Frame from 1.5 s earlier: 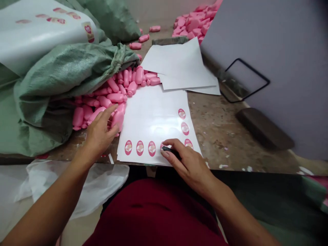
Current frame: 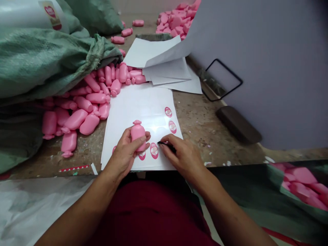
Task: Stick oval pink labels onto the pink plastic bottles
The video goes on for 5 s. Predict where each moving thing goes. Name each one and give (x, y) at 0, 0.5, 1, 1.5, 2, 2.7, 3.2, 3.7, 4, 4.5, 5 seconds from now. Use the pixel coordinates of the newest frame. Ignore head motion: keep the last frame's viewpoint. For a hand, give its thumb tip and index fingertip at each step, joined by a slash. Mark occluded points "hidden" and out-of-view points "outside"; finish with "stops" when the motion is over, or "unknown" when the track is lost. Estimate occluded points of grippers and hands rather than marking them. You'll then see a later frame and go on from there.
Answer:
black craft knife: (167, 145) (166, 147) (170, 147) (179, 145) (176, 152) (173, 152) (172, 151) (171, 150) (171, 149) (170, 149) (169, 148)
pink plastic bottle: (138, 136) (139, 135) (138, 137) (138, 141) (141, 143) (148, 152) (148, 151) (148, 151) (149, 154) (148, 151) (148, 150)
left hand: (148, 136)/(141, 127) (147, 136)/(140, 126) (147, 137)/(140, 127) (150, 138)/(142, 129) (155, 147)/(142, 128) (130, 130)/(152, 132) (132, 130)/(153, 133) (136, 129)/(152, 132) (144, 131)/(154, 134) (141, 131)/(152, 132) (139, 131)/(152, 131)
right hand: (162, 144)/(161, 145) (162, 144)/(161, 146) (159, 144)/(166, 150) (166, 144)/(171, 150) (161, 149)/(164, 153) (156, 150)/(158, 154) (156, 148)/(157, 152) stops

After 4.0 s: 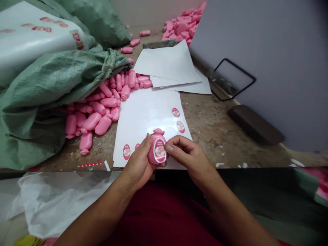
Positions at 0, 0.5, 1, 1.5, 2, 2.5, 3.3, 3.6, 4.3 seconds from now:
black craft knife: (178, 147) (178, 147) (176, 146) (179, 146) (180, 136) (187, 133) (164, 148) stops
pink plastic bottle: (157, 148) (156, 146) (156, 146) (158, 144) (161, 151) (88, 183) hidden hidden hidden
pink plastic bottle: (103, 125) (103, 125) (103, 125) (103, 125) (103, 125) (103, 125) (114, 125) (137, 131) (138, 132)
left hand: (152, 130)/(162, 133) (150, 131)/(160, 131) (148, 130)/(159, 131) (170, 149)/(164, 133) (175, 171)/(170, 139) (91, 190)/(99, 173) (120, 128)/(118, 123) (146, 126)/(140, 123) (144, 126)/(140, 122)
right hand: (163, 146)/(166, 151) (163, 146)/(166, 151) (162, 144)/(165, 150) (165, 144)/(166, 148) (166, 138)/(171, 131) (185, 134)/(183, 134) (160, 145)/(158, 146) stops

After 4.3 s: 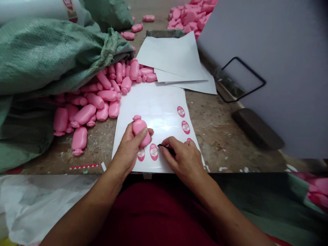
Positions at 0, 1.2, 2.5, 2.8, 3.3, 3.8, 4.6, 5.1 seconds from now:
black craft knife: (168, 148) (169, 150) (187, 154) (186, 154) (185, 152) (181, 146) (162, 152) (165, 149)
pink plastic bottle: (141, 132) (141, 132) (160, 152) (160, 151) (161, 152) (162, 155) hidden hidden
pink plastic bottle: (79, 139) (79, 139) (79, 139) (79, 139) (79, 139) (79, 139) (83, 133) (124, 143)
oval pink label: (154, 152) (154, 152) (162, 155) (162, 155) (162, 153) (163, 158) hidden hidden
left hand: (150, 126)/(142, 120) (148, 127)/(144, 122) (149, 127)/(167, 133) (148, 128)/(164, 132) (157, 131)/(165, 133) (184, 174)/(170, 139) (88, 140)/(87, 126) (131, 145)/(123, 138)
right hand: (162, 146)/(162, 147) (162, 148)/(162, 149) (170, 152)/(170, 156) (169, 152)/(169, 155) (167, 151)/(168, 155) (166, 147)/(171, 137) (156, 150)/(154, 150) (160, 147)/(159, 147)

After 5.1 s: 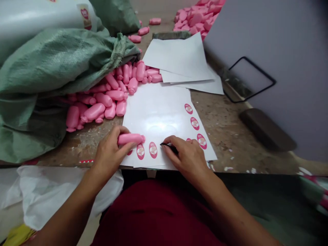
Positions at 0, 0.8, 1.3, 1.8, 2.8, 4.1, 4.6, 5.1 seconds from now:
black craft knife: (170, 147) (165, 146) (166, 147) (165, 145) (167, 146) (183, 145) stops
pink plastic bottle: (131, 139) (141, 127) (140, 128) (140, 128) (140, 128) (159, 144) (160, 144) (162, 143)
oval pink label: (153, 150) (153, 150) (153, 150) (153, 150) (153, 150) (163, 149) stops
left hand: (137, 141)/(130, 135) (150, 128)/(143, 123) (148, 126)/(144, 123) (149, 127)/(144, 122) (149, 126)/(144, 123) (146, 123)/(164, 129) (152, 126)/(163, 128) (172, 138)/(165, 131)

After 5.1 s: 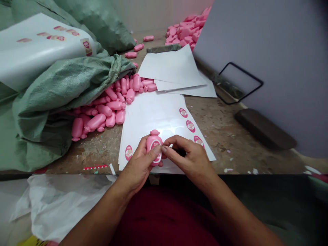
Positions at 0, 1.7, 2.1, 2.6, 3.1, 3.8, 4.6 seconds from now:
black craft knife: (177, 149) hidden (163, 157) (162, 152) (160, 153) (158, 153) (157, 151)
pink plastic bottle: (96, 122) (96, 122) (113, 129) (140, 139) (138, 132) stops
left hand: (162, 142)/(159, 136) (118, 189)/(119, 182) (104, 123)/(107, 115) (138, 139)/(135, 132) (147, 130)/(140, 125) stops

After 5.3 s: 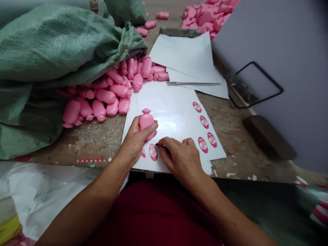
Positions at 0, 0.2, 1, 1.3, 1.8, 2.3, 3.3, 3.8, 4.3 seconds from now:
black craft knife: (165, 148) (164, 147) (165, 149) (167, 147) (167, 150) (187, 144) (187, 144) (187, 145) (191, 144)
pink plastic bottle: (147, 125) (148, 125) (148, 125) (147, 126) (147, 125) (148, 125) (162, 146) (161, 146) (164, 146)
oval pink label: (153, 152) (153, 152) (153, 152) (153, 152) (154, 152) (184, 156) (185, 158) (185, 158) (194, 165)
left hand: (159, 124)/(150, 117) (158, 124)/(151, 117) (158, 124)/(151, 119) (158, 124)/(150, 118) (159, 123)/(150, 116) (162, 125)/(152, 118) (153, 122)/(165, 128) (155, 126)/(164, 130) (181, 158)/(169, 133)
right hand: (160, 144)/(160, 147) (159, 144)/(158, 146) (161, 145)/(160, 147) (161, 145)/(159, 146) (160, 146)/(161, 147) (172, 142)/(177, 148) (169, 141)/(171, 146) (169, 142)/(170, 147) (175, 140)/(174, 135)

